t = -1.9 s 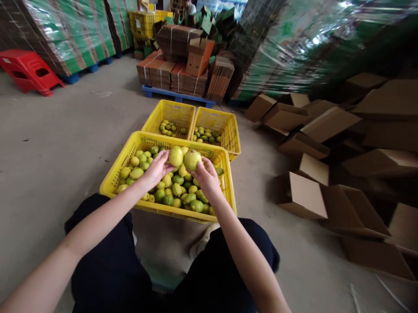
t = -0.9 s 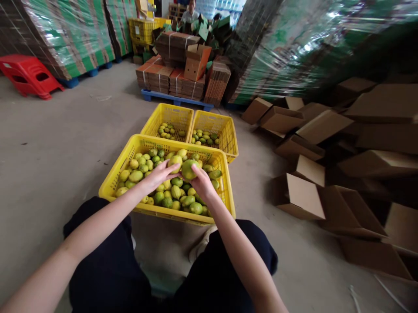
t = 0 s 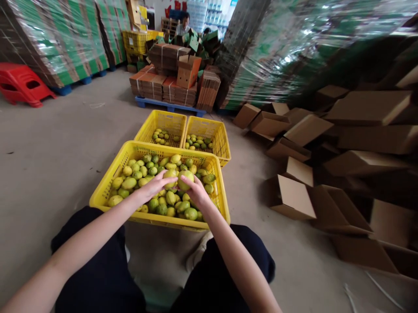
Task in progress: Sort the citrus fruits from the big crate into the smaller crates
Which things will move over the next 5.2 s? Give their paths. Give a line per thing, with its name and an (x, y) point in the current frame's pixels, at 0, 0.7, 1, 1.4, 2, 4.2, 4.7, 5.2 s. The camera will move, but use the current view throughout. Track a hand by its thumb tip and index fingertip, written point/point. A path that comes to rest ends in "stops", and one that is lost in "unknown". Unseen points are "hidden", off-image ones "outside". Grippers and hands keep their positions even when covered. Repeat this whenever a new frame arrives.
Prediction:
small yellow lemon: (170, 178) (174, 173) (175, 173) (164, 176) (172, 167) hidden hidden hidden
round yellow-green lemon: (185, 180) (192, 174) (192, 175) (195, 182) (189, 171) (199, 173) hidden hidden
left hand: (177, 175)/(177, 174) (180, 185)/(177, 169) (182, 184)/(179, 171) (167, 165)/(174, 172) (167, 152)/(175, 147) (146, 203)/(148, 198) (141, 208)/(151, 206) unknown
right hand: (181, 175)/(180, 174) (183, 179)/(191, 165) (184, 180)/(189, 166) (198, 168)/(187, 173) (205, 159)/(196, 157) (203, 175)/(203, 171) (194, 183)/(191, 181) (194, 207)/(198, 200)

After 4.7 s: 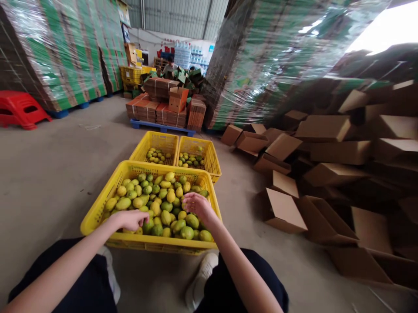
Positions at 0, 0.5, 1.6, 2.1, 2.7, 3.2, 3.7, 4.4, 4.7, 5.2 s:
pointed greenish-yellow lemon: hidden hidden (159, 173) (125, 181) (147, 182) (165, 190) (158, 179) (164, 190) (163, 189) (164, 185)
right hand: (188, 197)/(185, 195) (189, 223)/(192, 214) (189, 214)/(189, 206) (163, 203)/(169, 203) (183, 183)/(180, 188) (176, 199)/(180, 182) (179, 181)/(177, 181) (170, 198)/(178, 183) (169, 199)/(177, 183) (178, 196)/(182, 178)

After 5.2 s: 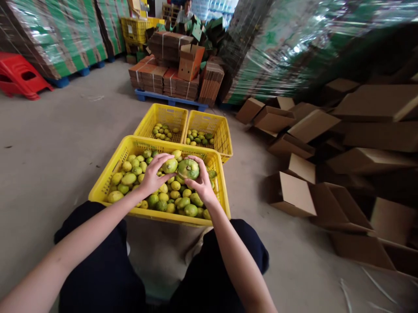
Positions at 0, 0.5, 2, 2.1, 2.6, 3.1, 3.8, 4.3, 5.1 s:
pointed greenish-yellow lemon: (169, 166) (174, 167) (174, 167) (175, 166) (168, 165) (172, 166) (170, 168) (178, 172) (203, 168)
large bumpy green lemon: (188, 170) (191, 172) (196, 170) (198, 167) (195, 164) (197, 166) (184, 169) (182, 166) (177, 161)
left hand: (176, 173)/(175, 157) (179, 175)/(180, 159) (173, 154)/(179, 159) (176, 152)/(179, 159) (165, 151)/(175, 149) (173, 150)/(178, 154) (168, 152)/(175, 154) (175, 157)/(182, 154) (190, 172)/(181, 151)
right hand: (183, 180)/(189, 159) (180, 178)/(190, 161) (205, 158)/(196, 161) (207, 154)/(200, 157) (204, 156)/(196, 157) (197, 161)/(196, 161) (179, 164)/(184, 157) (161, 179)/(175, 162) (200, 166)/(203, 164)

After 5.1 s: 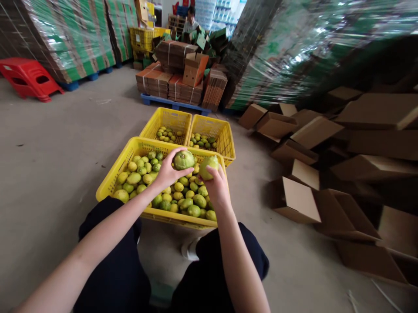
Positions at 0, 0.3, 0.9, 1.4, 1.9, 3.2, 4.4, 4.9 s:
pointed greenish-yellow lemon: (208, 168) (203, 165) (206, 166) (206, 172) (203, 174) (203, 173) hidden (187, 159)
large bumpy green lemon: (184, 160) (183, 161) (180, 161) (176, 159) (181, 169) (178, 162) (174, 172) (213, 166)
left hand: (196, 171)/(188, 151) (195, 171)/(191, 157) (184, 155)/(180, 150) (169, 151)/(184, 151) (182, 156)/(185, 158) (172, 148)/(182, 151) (181, 160)/(189, 158) (195, 169)/(187, 152)
right hand: (206, 165)/(208, 164) (196, 169)/(205, 157) (199, 166)/(209, 161) (210, 160)/(206, 164) (210, 159)/(201, 165) (208, 162)/(202, 163) (161, 177)/(174, 162) (203, 169)/(216, 154)

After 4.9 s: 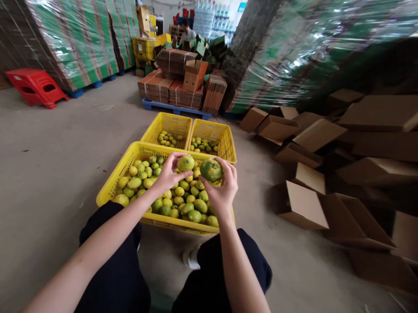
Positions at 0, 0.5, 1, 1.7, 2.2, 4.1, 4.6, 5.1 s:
pointed greenish-yellow lemon: (185, 163) (182, 161) (176, 168) (176, 168) (175, 170) hidden (168, 125) hidden
large bumpy green lemon: (211, 170) (203, 169) (202, 174) (200, 172) (199, 173) (227, 193) (212, 203) (193, 232)
left hand: (193, 174)/(185, 157) (182, 162)/(180, 154) (177, 156)/(184, 158) (172, 156)/(180, 157) (173, 163)/(180, 162) unknown
right hand: (202, 174)/(214, 158) (195, 173)/(207, 163) (209, 163)/(202, 165) (208, 160)/(199, 162) (207, 164)/(195, 167) (229, 183)/(224, 183) (210, 193)/(209, 195) (187, 217)/(189, 215)

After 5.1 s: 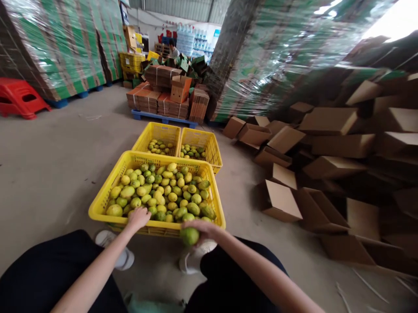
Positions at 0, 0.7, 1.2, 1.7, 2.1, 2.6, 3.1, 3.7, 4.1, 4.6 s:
oval bright yellow lemon: hidden hidden hidden (142, 185) (130, 196) (127, 179) (114, 174) (107, 179) (112, 179) (115, 179)
left hand: (148, 213)/(147, 219) (143, 205)/(143, 210) (141, 202)/(146, 194) (141, 179)/(144, 180) (131, 188)/(136, 187) (123, 172)/(127, 170) (109, 168)/(118, 165) (104, 171)/(115, 167) (109, 171)/(119, 168) (113, 171)/(120, 169)
right hand: (183, 221)/(184, 220) (198, 196)/(197, 198) (195, 220)/(192, 208) (184, 216)/(180, 209) (159, 195)/(161, 198) (164, 196)/(169, 196) (152, 193)/(147, 193) (150, 193)/(145, 193) (150, 190)/(150, 190) (149, 193)/(144, 190)

